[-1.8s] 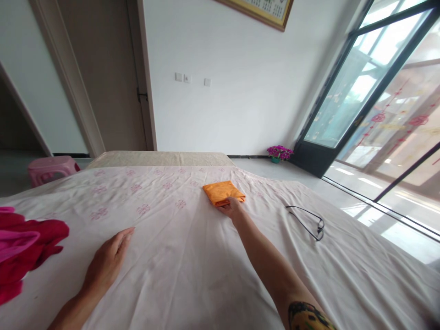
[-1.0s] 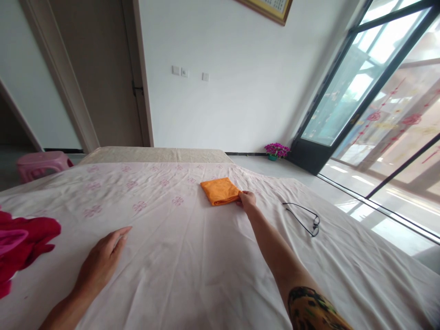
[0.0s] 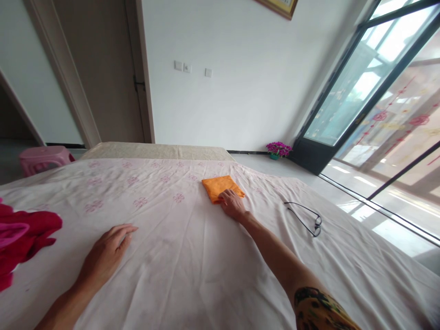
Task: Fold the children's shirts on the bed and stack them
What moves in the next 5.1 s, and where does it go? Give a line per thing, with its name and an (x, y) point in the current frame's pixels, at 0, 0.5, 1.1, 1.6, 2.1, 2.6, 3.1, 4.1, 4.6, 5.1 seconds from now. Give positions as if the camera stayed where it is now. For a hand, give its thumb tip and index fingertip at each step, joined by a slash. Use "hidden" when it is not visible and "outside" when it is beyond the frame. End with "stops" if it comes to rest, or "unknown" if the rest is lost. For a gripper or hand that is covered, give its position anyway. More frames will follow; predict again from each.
pink shirt with green and white letters: (10, 232) (10, 232) (10, 232) (10, 232) (10, 232) (10, 232) outside (141, 250) (143, 247) (152, 248)
left hand: (131, 235)/(136, 230) (131, 235)/(136, 230) (131, 236)/(136, 229) (131, 236)/(136, 229) (132, 236)/(137, 229) (124, 236)/(136, 227) outside (112, 242)/(119, 234) (92, 245)/(100, 242) (101, 249)/(105, 244)
right hand: (224, 203)/(219, 200) (216, 188)/(223, 181) (230, 200)/(225, 191) (231, 200)/(225, 191) (211, 190)/(213, 184) (228, 196)/(233, 189) (230, 207)/(234, 199) (232, 209)/(231, 203) (188, 224)/(183, 210) (227, 204)/(225, 202)

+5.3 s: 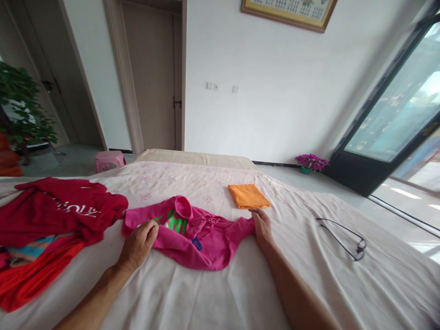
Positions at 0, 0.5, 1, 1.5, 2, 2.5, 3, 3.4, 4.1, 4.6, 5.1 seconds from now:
left hand: (156, 226)/(157, 230) (159, 227)/(160, 226) (161, 230)/(161, 231) (164, 232)/(157, 240) (161, 230)/(160, 237) stops

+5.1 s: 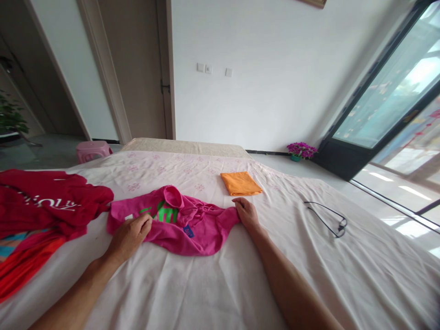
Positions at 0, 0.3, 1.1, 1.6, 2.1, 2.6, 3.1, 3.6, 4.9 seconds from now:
pink shirt with green and white letters: (179, 223) (180, 223) (178, 222) (179, 223) (179, 223) (179, 223) (179, 223) (180, 224) (179, 195)
dark red shirt with white lettering: (48, 203) (48, 203) (45, 200) (40, 195) stops
right hand: (238, 203)/(232, 202) (237, 204)/(232, 203) (237, 204)/(232, 202) (254, 202)/(253, 195) (256, 200)/(254, 194) (255, 199)/(254, 194) (255, 198)/(253, 195) (234, 197)/(230, 196) (234, 143)/(236, 149)

